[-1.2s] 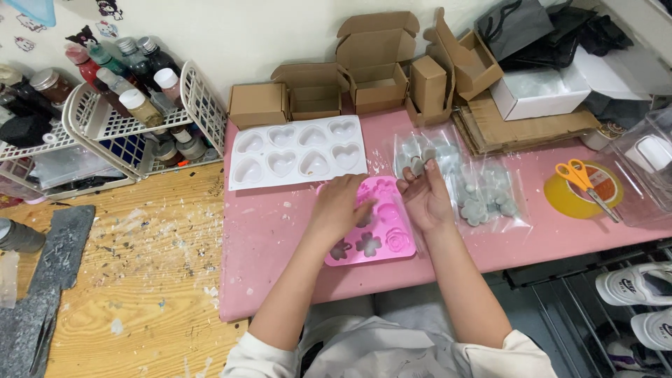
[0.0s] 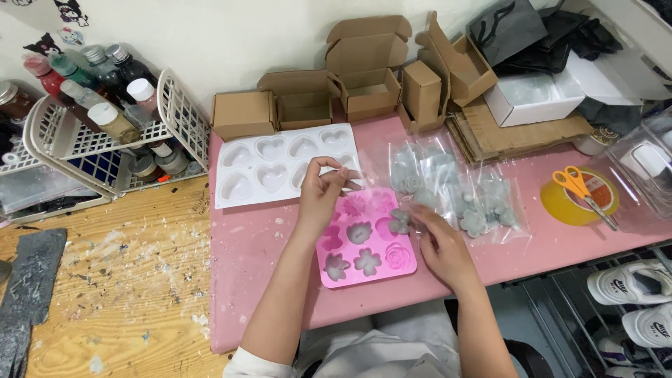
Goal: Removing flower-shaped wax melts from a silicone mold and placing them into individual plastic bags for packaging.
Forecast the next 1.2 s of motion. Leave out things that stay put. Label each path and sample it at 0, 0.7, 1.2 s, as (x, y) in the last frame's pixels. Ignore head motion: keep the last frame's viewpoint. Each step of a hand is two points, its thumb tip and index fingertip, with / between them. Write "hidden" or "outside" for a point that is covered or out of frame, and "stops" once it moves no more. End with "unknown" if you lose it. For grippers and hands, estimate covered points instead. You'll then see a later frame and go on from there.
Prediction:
small clear plastic bag: (358, 184) (386, 194) (383, 198)
left hand: (343, 170)/(338, 168) (379, 199)/(381, 190) (374, 194)/(377, 183)
right hand: (425, 236)/(410, 214) (402, 193)/(400, 185) (394, 203)/(391, 198)

